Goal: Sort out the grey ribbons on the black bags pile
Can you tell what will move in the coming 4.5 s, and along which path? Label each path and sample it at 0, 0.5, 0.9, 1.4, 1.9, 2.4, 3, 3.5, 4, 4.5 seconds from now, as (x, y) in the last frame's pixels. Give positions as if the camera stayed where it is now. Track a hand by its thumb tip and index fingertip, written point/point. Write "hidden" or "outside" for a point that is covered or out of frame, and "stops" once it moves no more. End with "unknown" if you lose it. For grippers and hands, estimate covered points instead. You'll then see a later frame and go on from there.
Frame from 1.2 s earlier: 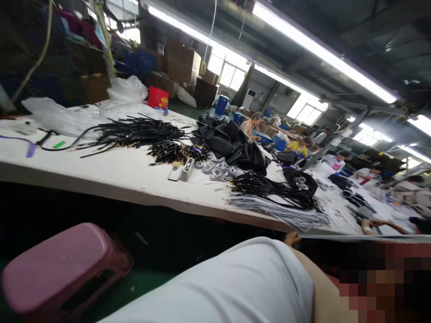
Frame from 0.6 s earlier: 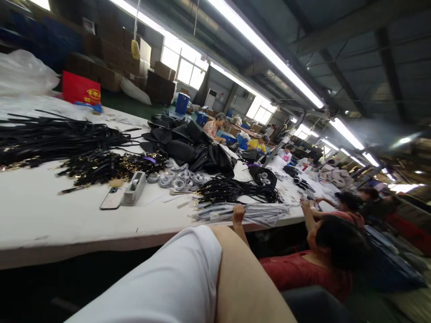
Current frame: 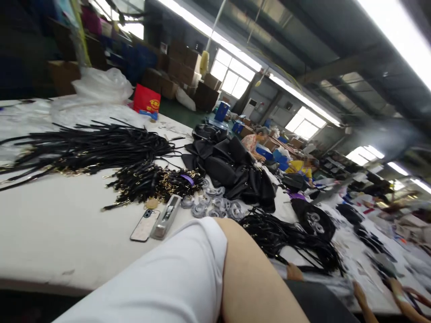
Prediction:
bunch of black bags with grey ribbon-like handles: hidden hidden hidden (238, 160) (228, 162) (231, 158) (229, 164) (228, 165) (229, 168) (228, 169)

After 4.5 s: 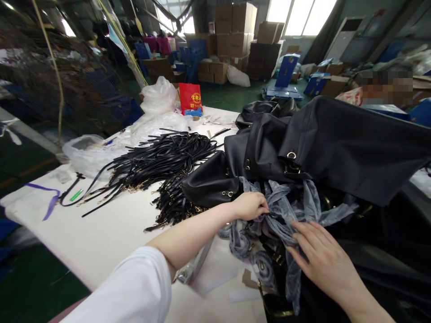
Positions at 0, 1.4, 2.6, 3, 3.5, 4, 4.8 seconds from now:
bunch of black bags with grey ribbon-like handles: (296, 193) (293, 195) (279, 202) (284, 204) (283, 208) (279, 203) (300, 199)
left hand: (268, 212)/(266, 211) (265, 227)/(263, 223) outside (287, 251)/(270, 238) (266, 239)/(259, 251) (255, 223)/(247, 229) (281, 200)/(268, 207)
right hand: (291, 244)/(291, 239) (281, 227)/(285, 234) (279, 232)/(291, 243) (295, 243)/(306, 256) (299, 242)/(308, 240) (275, 220)/(276, 207) (270, 314)/(288, 288)

